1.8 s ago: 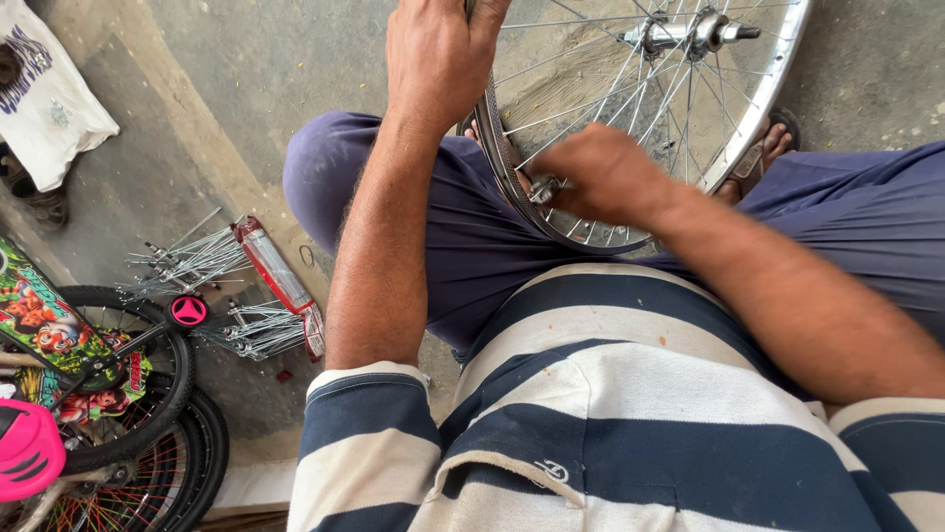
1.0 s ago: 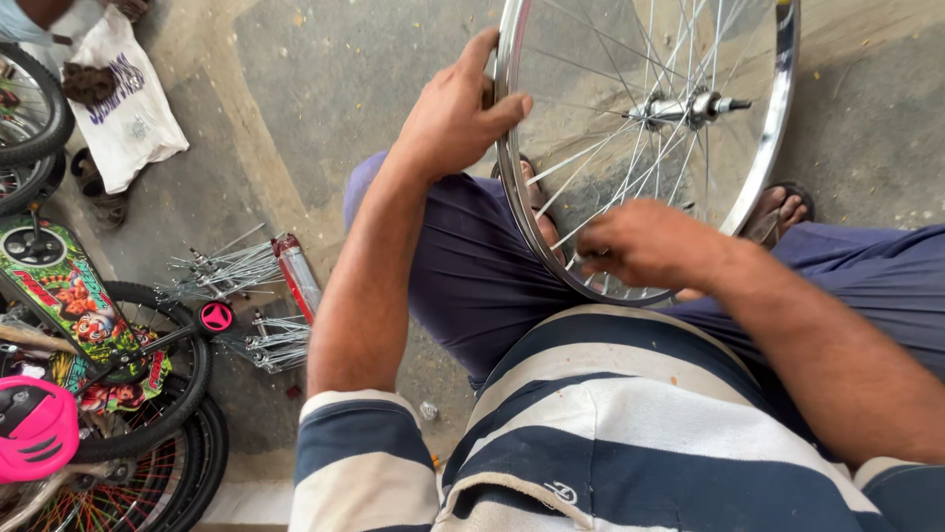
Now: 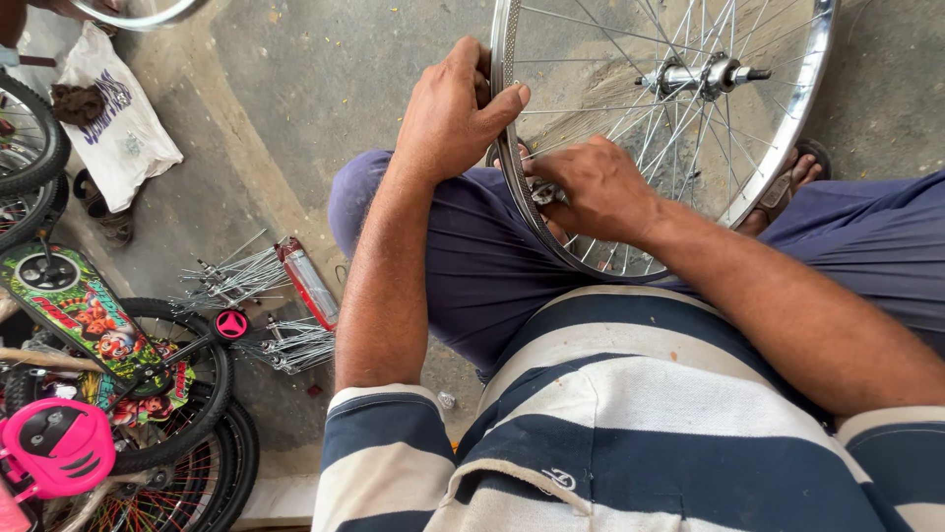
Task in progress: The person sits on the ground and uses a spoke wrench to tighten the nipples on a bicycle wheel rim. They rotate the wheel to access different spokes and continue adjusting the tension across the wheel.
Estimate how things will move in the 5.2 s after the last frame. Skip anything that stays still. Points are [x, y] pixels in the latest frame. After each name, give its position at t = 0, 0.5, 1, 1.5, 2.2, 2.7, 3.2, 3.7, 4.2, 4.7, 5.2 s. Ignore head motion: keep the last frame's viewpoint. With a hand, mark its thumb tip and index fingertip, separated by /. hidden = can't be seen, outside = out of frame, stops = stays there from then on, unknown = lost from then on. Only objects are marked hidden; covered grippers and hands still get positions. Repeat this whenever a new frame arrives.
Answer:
left hand: [526, 89]/[482, 82] [525, 88]/[484, 77] [527, 89]/[485, 81] [528, 85]/[487, 81] [511, 55]/[487, 81] [515, 49]/[487, 75] [532, 7]/outside [523, 75]/[484, 57] [525, 77]/[487, 64] stops
right hand: [546, 198]/[536, 170] [545, 207]/[536, 181] [540, 209]/[544, 192] [539, 203]/[543, 181] [536, 212]/[539, 189] [539, 202]/[541, 178] [550, 208]/[547, 190] [535, 188]/[534, 186] [541, 205]/[537, 172] [540, 209]/[533, 175] [538, 212]/[534, 188]

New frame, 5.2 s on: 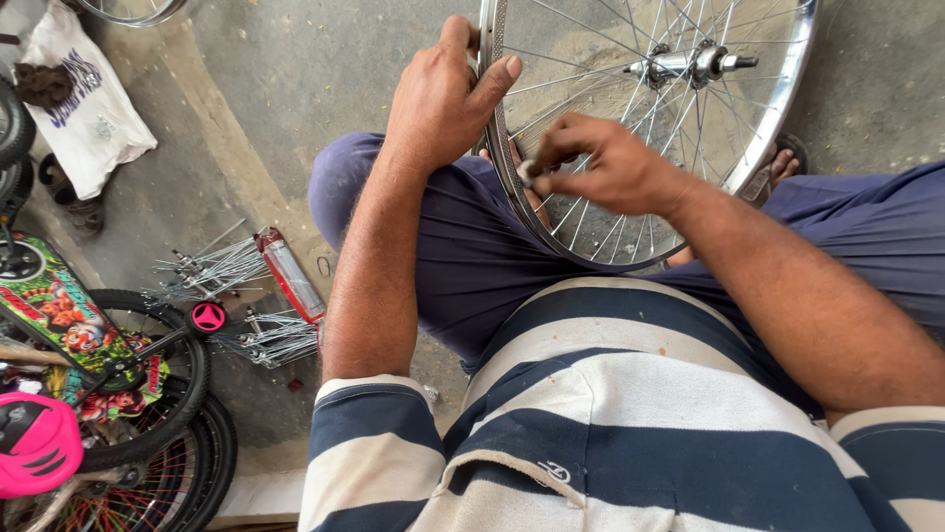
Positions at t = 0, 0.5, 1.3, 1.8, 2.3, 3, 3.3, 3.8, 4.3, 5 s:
small round metal spoke wrench: [529, 173] [534, 175] [536, 174] [547, 189] [525, 158] [531, 166] [537, 165] [531, 167] [525, 164] [532, 161]
left hand: [517, 63]/[476, 53] [517, 64]/[476, 53] [519, 60]/[473, 52] outside [513, 30]/[476, 33] [515, 34]/[479, 33] [514, 33]/[476, 33] stops
right hand: [532, 200]/[528, 175] [533, 198]/[538, 170] [535, 190]/[538, 160] [548, 206]/[550, 189] [528, 170]/[526, 160] [535, 179]/[533, 147] [525, 187]/[531, 157] [535, 184]/[530, 140] [520, 193]/[518, 171] [519, 184]/[510, 155]

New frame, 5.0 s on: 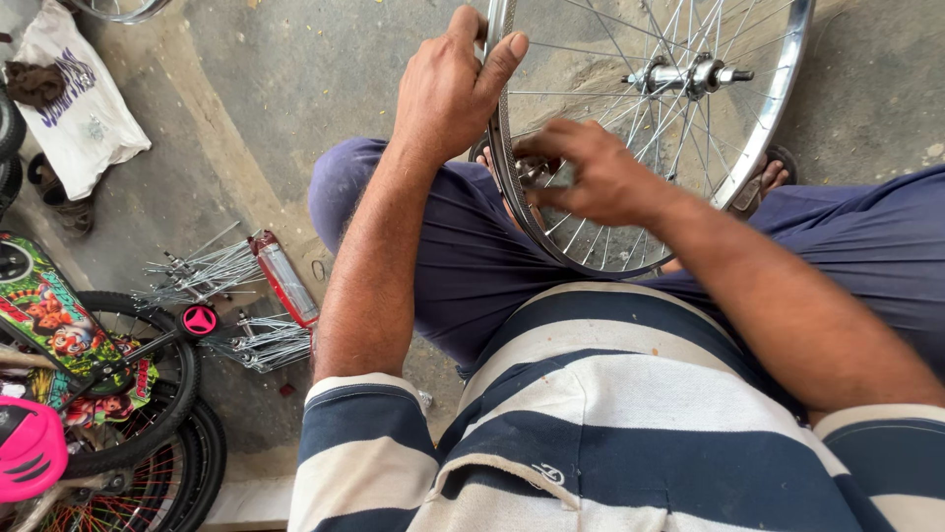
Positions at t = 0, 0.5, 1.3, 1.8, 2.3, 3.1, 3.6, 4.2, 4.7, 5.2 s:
silver spoked bicycle wheel: [666, 77] [653, 89] [659, 83] [660, 84] [659, 84] [657, 81] [654, 84] [647, 81] [654, 75] [659, 71]
small round metal spoke wrench: [534, 170] [528, 186] [525, 165] [526, 168] [523, 168] [529, 165] [524, 188] [534, 212] [538, 207] [544, 145]
left hand: [521, 42]/[483, 50] [505, 43]/[473, 11] [511, 46]/[475, 50] [504, 28]/[473, 63] [504, 29]/[474, 63] [504, 27]/[471, 58] outside [502, 43]/[475, 8] [512, 46]/[480, 14] [515, 46]/[483, 9]
right hand: [521, 192]/[513, 163] [539, 204]/[540, 191] [518, 183]/[520, 142] [518, 189]/[516, 158] [517, 189]/[526, 170] [517, 187]/[526, 158] [529, 211]/[533, 196] [541, 239]/[541, 217] [556, 229]/[542, 219] [546, 174]/[560, 152]

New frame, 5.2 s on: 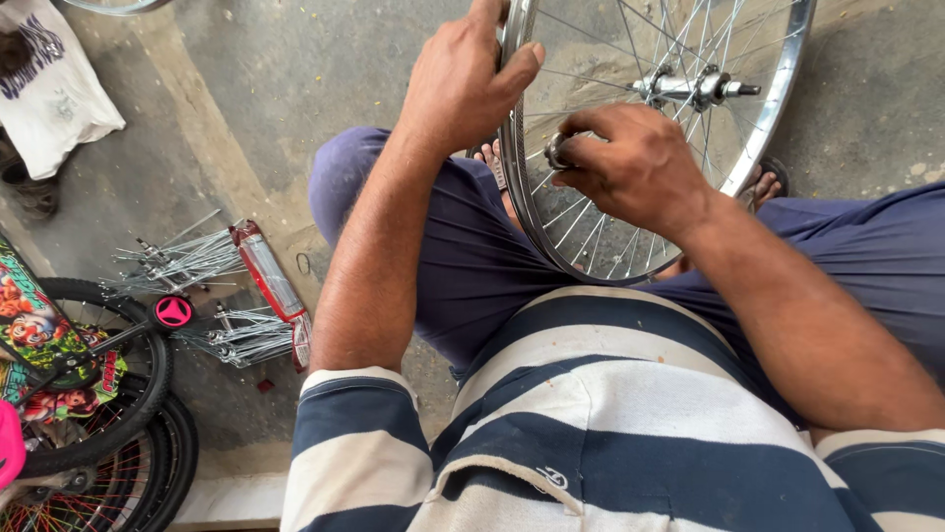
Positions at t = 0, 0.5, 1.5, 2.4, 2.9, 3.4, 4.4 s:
small round metal spoke wrench: [557, 152] [539, 159] [543, 167] [537, 169] [545, 171] [538, 172] [533, 151]
left hand: [534, 52]/[505, 13] [534, 61]/[506, 26] [541, 53]/[505, 30] [537, 31]/[504, 56] [540, 28]/[505, 53] [539, 29]/[503, 50] [525, 6]/[498, 57]
right hand: [557, 182]/[572, 160] [544, 174]/[540, 156] [536, 183]/[533, 146] [533, 188]/[539, 167] [530, 188]/[535, 160] [529, 185]/[534, 149] [534, 153]/[526, 146]

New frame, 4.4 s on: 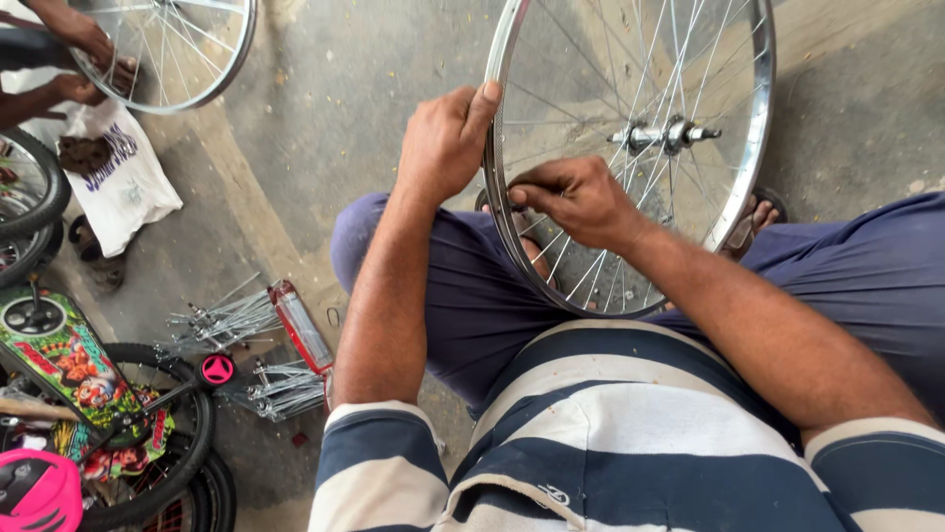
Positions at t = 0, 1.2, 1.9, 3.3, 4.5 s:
silver spoked bicycle wheel: [645, 134] [634, 119] [639, 135] stops
left hand: [494, 80]/[480, 121] [478, 81]/[468, 124] [492, 89]/[478, 135] [494, 87]/[478, 137] [509, 112]/[479, 106]
right hand: [519, 198]/[512, 192] [520, 215]/[525, 181] [526, 224]/[533, 197] [517, 223]/[525, 196] [526, 204]/[519, 195]

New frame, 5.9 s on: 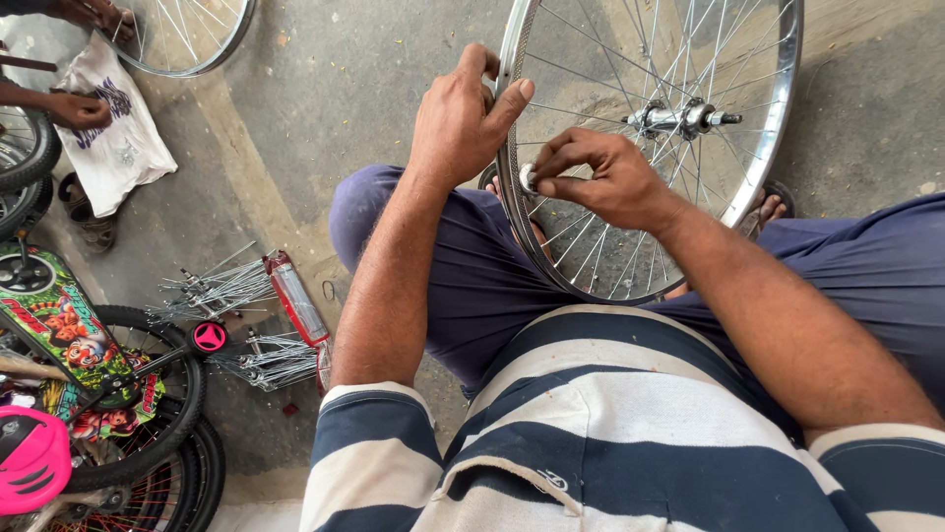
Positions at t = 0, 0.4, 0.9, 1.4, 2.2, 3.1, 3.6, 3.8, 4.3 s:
silver spoked bicycle wheel: [664, 117] [660, 121] [650, 122] [648, 123] [654, 115] [638, 131] [659, 118] stops
small round metal spoke wrench: [529, 179] [527, 180] [540, 181] [533, 184] [533, 177] [523, 212] [531, 175] stops
left hand: [529, 83]/[495, 72] [526, 84]/[492, 75] [522, 88]/[488, 80] [522, 88]/[488, 76] [524, 81]/[492, 74] [516, 51]/[492, 28] [527, 67]/[493, 96] stops
right hand: [524, 199]/[525, 180] [521, 203]/[520, 183] [523, 198]/[526, 167] [532, 204]/[526, 163] [522, 200]/[516, 171] [520, 224]/[519, 202] [527, 188]/[532, 166] [530, 176]/[526, 169] [525, 202]/[526, 161]

